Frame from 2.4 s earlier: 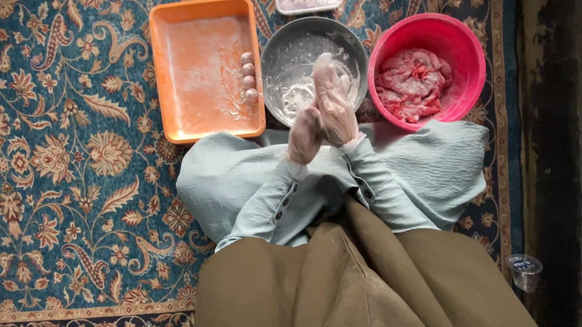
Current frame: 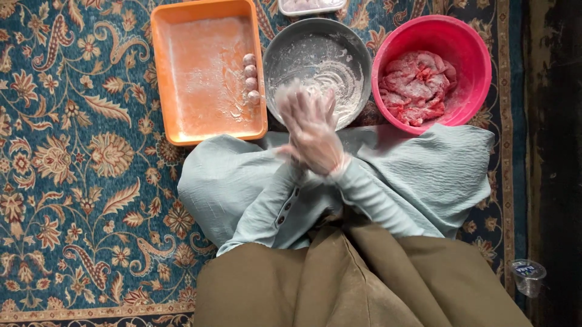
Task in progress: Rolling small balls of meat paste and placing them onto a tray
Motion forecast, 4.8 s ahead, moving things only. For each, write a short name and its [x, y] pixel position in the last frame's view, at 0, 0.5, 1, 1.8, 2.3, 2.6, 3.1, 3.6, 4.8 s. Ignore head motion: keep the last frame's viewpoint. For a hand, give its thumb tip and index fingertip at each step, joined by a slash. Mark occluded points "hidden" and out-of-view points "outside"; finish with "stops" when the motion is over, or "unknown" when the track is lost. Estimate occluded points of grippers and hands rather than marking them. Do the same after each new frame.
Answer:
small pink meat paste ball: hidden [303, 123] hidden hidden hidden [298, 120] [304, 119] [311, 118] [316, 112]
left hand: [310, 96]/[306, 80] [273, 112]/[290, 80] [281, 120]/[306, 88] [298, 108]/[299, 87] [290, 131]/[302, 83] [282, 105]/[302, 83] [294, 104]/[313, 81] [314, 111]/[311, 86] [302, 110]/[309, 90]
right hand: [279, 155]/[287, 107] [295, 160]/[309, 116] [283, 131]/[297, 81] [289, 173]/[297, 123] [293, 144]/[303, 98] [294, 169]/[301, 123] [289, 152]/[300, 106] [309, 131]/[314, 110] [308, 118]/[313, 106]

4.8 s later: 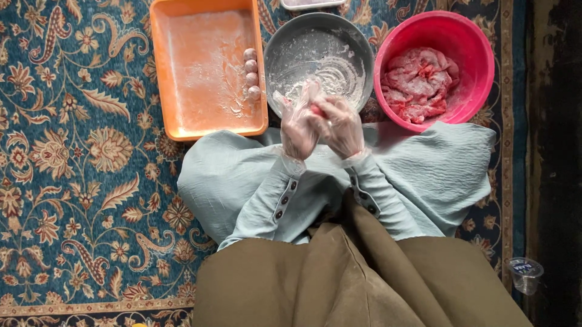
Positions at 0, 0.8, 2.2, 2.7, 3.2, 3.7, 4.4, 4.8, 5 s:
small pink meat paste ball: [316, 110] hidden [303, 133] [303, 131] [302, 130] [301, 133] [300, 137] [322, 97] [321, 96]
left hand: [301, 108]/[308, 87] [305, 123]/[308, 93] [277, 106]/[289, 79] [284, 137]/[288, 87] [266, 100]/[290, 79] [274, 121]/[301, 91] [281, 100]/[280, 101] [257, 85]/[281, 73] [257, 77]/[275, 70]
right hand: [307, 116]/[312, 104] [292, 130]/[295, 94] [293, 162]/[309, 116] [274, 156]/[280, 105] [296, 161]/[306, 120] [284, 134]/[293, 93] [303, 151]/[300, 130] [321, 97]/[324, 87] [317, 99]/[316, 89]

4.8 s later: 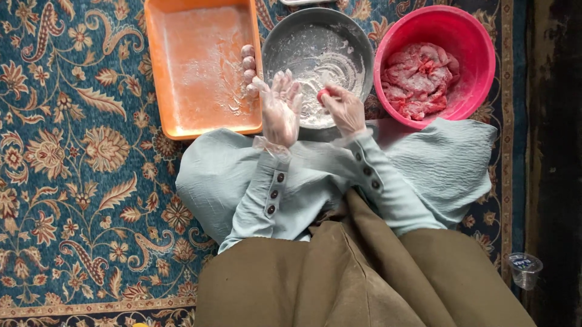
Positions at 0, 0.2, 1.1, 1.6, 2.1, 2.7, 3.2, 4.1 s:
small pink meat paste ball: [323, 95] [321, 93] [315, 92] [311, 101] hidden hidden hidden hidden
left hand: [256, 84]/[280, 71] [257, 76]/[274, 68] [269, 78]/[276, 65] [285, 76]/[294, 68] [304, 92]/[318, 89] [292, 82]/[319, 78] [296, 93]/[317, 77] [316, 107]/[308, 94]
right hand: [322, 96]/[324, 85] [317, 97]/[316, 87] [317, 83]/[314, 80] [325, 100]/[322, 94] [302, 106]/[297, 94] [297, 123]/[292, 113] [304, 113]/[296, 101] [346, 105]/[338, 97]

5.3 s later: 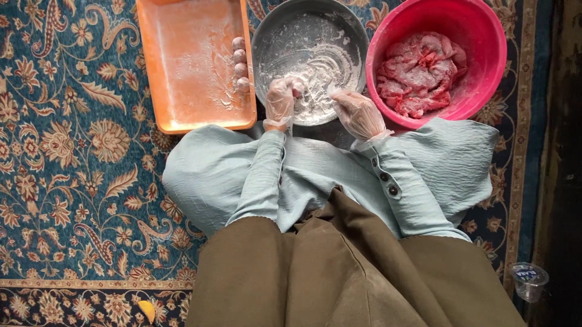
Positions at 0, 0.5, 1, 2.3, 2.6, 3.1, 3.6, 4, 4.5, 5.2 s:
left hand: [299, 85]/[301, 92] [296, 86]/[301, 90] [306, 95]/[302, 91] [309, 93]/[304, 93] [261, 82]/[260, 79] [242, 103]/[244, 106] [247, 101]/[246, 104] [247, 95]/[247, 97] [240, 88]/[245, 88] [271, 83]/[276, 84]
right hand: [334, 104]/[330, 100] [334, 105]/[329, 101] [335, 106]/[329, 101] [331, 109]/[327, 104] [333, 113]/[326, 108] [336, 116]/[325, 111] [334, 116]/[323, 110] [332, 114]/[324, 109] [342, 108]/[335, 102] [460, 62]/[461, 50]

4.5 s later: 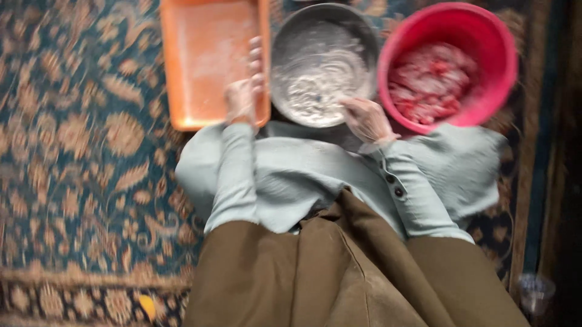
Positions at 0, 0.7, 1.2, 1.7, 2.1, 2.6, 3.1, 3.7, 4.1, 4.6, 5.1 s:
left hand: [251, 84]/[255, 85] [281, 81]/[285, 83] [319, 83]/[322, 90] [387, 92]/[404, 67] [397, 100]/[406, 63] [402, 94]/[407, 66] [411, 85]/[412, 76] [420, 90]/[410, 84] [410, 92]/[403, 77] [409, 88]/[412, 80] [404, 90]/[402, 82]
right hand: [345, 109]/[339, 102] [455, 71]/[456, 61] [396, 88]/[389, 87] [390, 82]/[387, 84] [394, 79]/[396, 82] [405, 86]/[407, 81] [412, 84]/[415, 82] [416, 86]/[420, 78] [417, 89]/[437, 54] [411, 86]/[417, 70] [412, 77]/[416, 81]

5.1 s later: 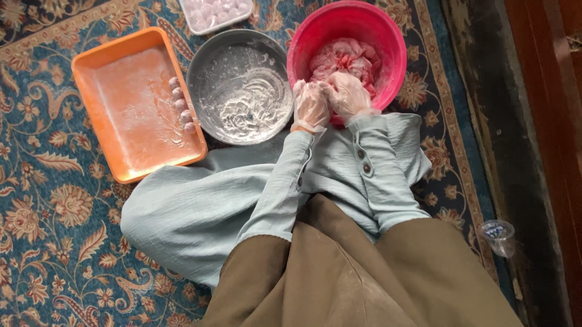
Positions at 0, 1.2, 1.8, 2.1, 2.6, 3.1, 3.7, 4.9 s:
small piece of red meat paste: hidden hidden hidden hidden hidden hidden [275, 108] [253, 131]
left hand: [327, 97]/[322, 90] [337, 104]/[328, 100] [332, 102]/[327, 100] [336, 100]/[329, 103] [342, 101]/[328, 104] [341, 99]/[333, 87] [285, 110]/[284, 101] [248, 132]/[249, 138]
right hand: [323, 87]/[330, 88] [328, 70]/[337, 85] [325, 70]/[338, 83] [334, 62]/[343, 81] [361, 47]/[347, 73] [369, 48]/[344, 57] [276, 119]/[275, 95] [265, 129]/[263, 122]

